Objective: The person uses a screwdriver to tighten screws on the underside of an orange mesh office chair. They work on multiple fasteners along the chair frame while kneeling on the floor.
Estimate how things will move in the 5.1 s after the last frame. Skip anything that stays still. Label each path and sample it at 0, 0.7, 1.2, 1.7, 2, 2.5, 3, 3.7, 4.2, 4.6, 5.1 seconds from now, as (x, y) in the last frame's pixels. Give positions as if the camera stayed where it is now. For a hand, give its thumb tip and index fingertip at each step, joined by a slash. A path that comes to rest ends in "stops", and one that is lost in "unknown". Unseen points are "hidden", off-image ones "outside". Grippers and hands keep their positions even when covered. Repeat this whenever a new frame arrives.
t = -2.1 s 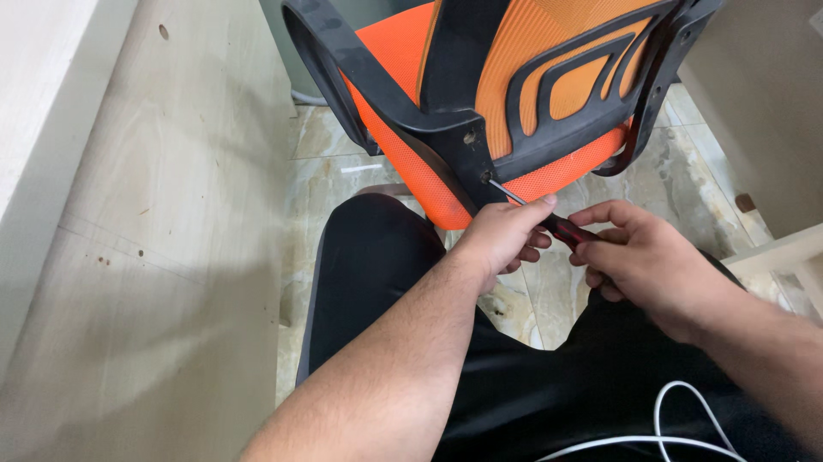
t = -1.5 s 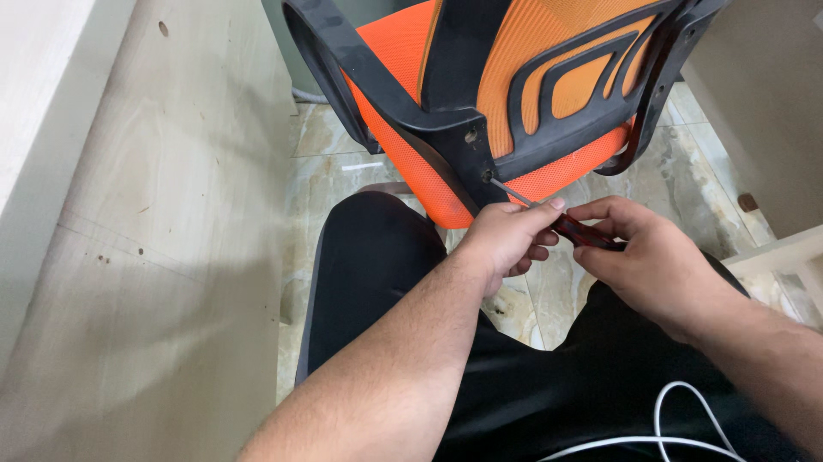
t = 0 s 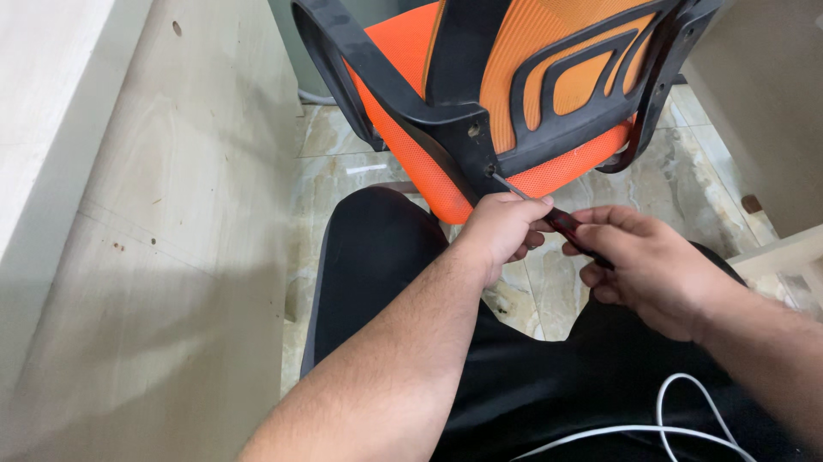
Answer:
red and black screwdriver: (556, 219) (549, 225) (551, 228) (552, 233) (550, 230) (549, 229) (554, 231) (548, 230) (573, 196) (565, 187) (580, 187)
left hand: (550, 197)/(553, 214) (548, 205)/(546, 223) (550, 208)/(544, 226) (554, 211)/(547, 230) (549, 205)/(554, 217) (543, 208)/(546, 220) (549, 208)/(549, 229) (540, 204)/(533, 228) (489, 184)/(476, 187) (506, 187)/(494, 194) (527, 193)/(507, 198)
right hand: (583, 230)/(571, 228) (571, 254)/(570, 238) (565, 265)/(566, 234) (557, 250)/(561, 249) (577, 238)/(557, 256) (582, 243)/(565, 256) (577, 249)/(570, 249) (570, 246)/(564, 254) (630, 216)/(614, 216) (620, 210)/(605, 208) (635, 197)/(616, 207)

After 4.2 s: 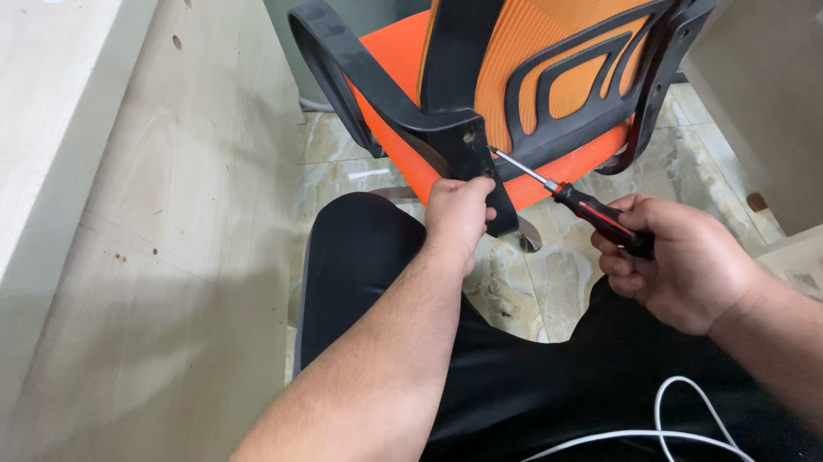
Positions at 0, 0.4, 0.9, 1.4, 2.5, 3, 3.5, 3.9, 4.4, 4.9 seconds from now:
red and black screwdriver: (571, 198) (563, 190) (578, 189) (570, 198) (566, 209) (565, 210) (562, 208) (563, 209) (565, 206) (560, 213)
left hand: (488, 187)/(476, 190) (505, 190)/(494, 197) (526, 196)/(506, 201) (560, 181)/(553, 197) (566, 190)/(563, 201) (559, 189)/(555, 201) (554, 184)/(559, 191) (557, 193)/(553, 204) (552, 189)/(549, 201) (559, 190)/(555, 207)
right hand: (627, 217)/(611, 217) (618, 211)/(602, 209) (632, 198)/(614, 208) (598, 227)/(599, 207) (588, 229)/(581, 229) (590, 227)/(566, 230) (573, 240)/(565, 232) (580, 247)/(583, 221) (583, 251)/(594, 232) (570, 248)/(580, 247)

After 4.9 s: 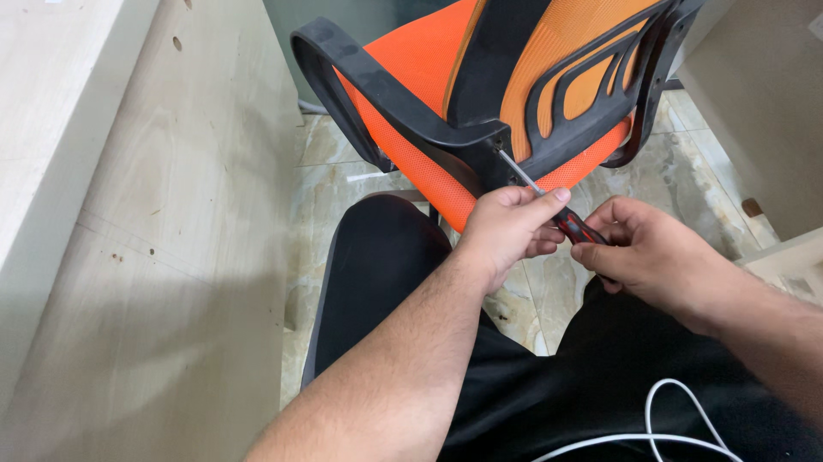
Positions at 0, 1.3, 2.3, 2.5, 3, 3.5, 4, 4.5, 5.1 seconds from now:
left hand: (561, 193)/(557, 210) (547, 196)/(556, 194) (544, 194)/(552, 195) (551, 195)/(547, 204) (554, 196)/(551, 206) (551, 180)/(545, 198) (559, 183)/(552, 202) (555, 189)/(551, 205) (554, 190)/(551, 200)
right hand: (573, 251)/(583, 249) (583, 241)/(576, 260) (583, 237)/(579, 256) (581, 265)/(591, 250) (580, 262)/(589, 267) (576, 253)/(585, 249) (574, 243)/(577, 233) (579, 244)/(592, 223) (576, 238)/(572, 251)

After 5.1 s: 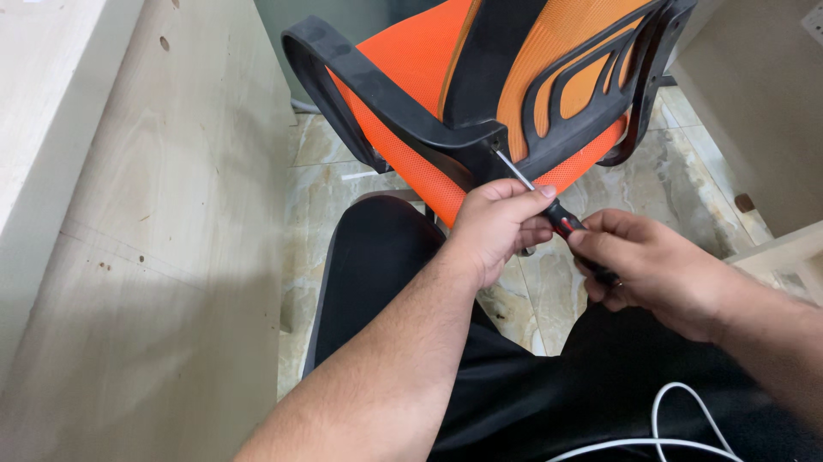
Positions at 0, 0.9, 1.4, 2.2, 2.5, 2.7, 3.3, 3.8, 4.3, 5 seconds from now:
right hand: (572, 236)/(568, 249) (577, 239)/(581, 252) (574, 240)/(573, 245) (580, 234)/(553, 253) (572, 247)/(570, 255) (575, 236)/(573, 252) (569, 235)/(568, 253) (560, 244)/(561, 256) (558, 245)/(566, 251) (571, 237)/(575, 257)

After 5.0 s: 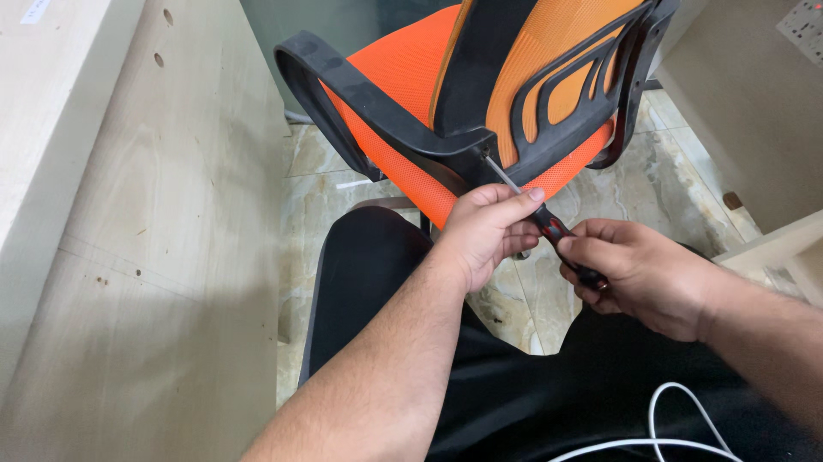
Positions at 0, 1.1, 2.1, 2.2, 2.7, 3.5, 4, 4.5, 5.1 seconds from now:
red and black screwdriver: (544, 219) (543, 221) (546, 222) (545, 219) (542, 224) (543, 225) (551, 220) (548, 214) (562, 207)
left hand: (536, 191)/(533, 201) (538, 195)/(532, 206) (537, 199)/(533, 213) (534, 198)/(533, 208) (541, 199)/(540, 206) (537, 199)/(536, 215) (550, 195)/(543, 211) (495, 163)/(536, 188) (480, 160)/(492, 172)
right hand: (561, 240)/(566, 260) (566, 244)/(560, 256) (560, 249)/(552, 251) (567, 236)/(560, 259) (562, 244)/(557, 259) (569, 249)/(563, 256) (564, 251)/(561, 248) (582, 220)/(563, 247) (592, 220)/(583, 231)

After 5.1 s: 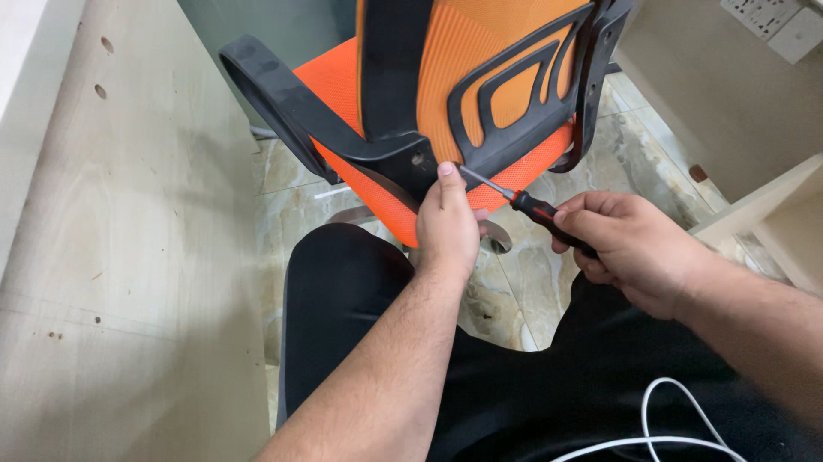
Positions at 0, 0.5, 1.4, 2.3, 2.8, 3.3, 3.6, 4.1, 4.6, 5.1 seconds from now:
red and black screwdriver: (530, 205) (590, 187) (595, 183) (579, 204) (573, 205) (580, 204) (578, 207) (573, 208) (561, 216) (563, 226)
orange mesh office chair: (450, 105) (426, 106) (422, 106) (394, 110) (398, 108) (405, 108) stops
left hand: (445, 164)/(461, 174) (451, 174)/(394, 163) (502, 221)/(508, 163) (505, 228)/(498, 183) (519, 203)/(491, 180) (541, 196)/(508, 170) (533, 197)/(504, 186) (566, 180)/(566, 213) (558, 192)/(560, 214) (566, 198)/(563, 226)
right hand: (560, 216)/(552, 227) (616, 197)/(608, 211) (621, 190)/(605, 202) (614, 207)/(601, 234) (601, 212)/(584, 226) (605, 214)/(585, 218) (603, 207)/(583, 222) (592, 213)/(578, 220) (567, 227)/(571, 236) (564, 249)/(578, 255)

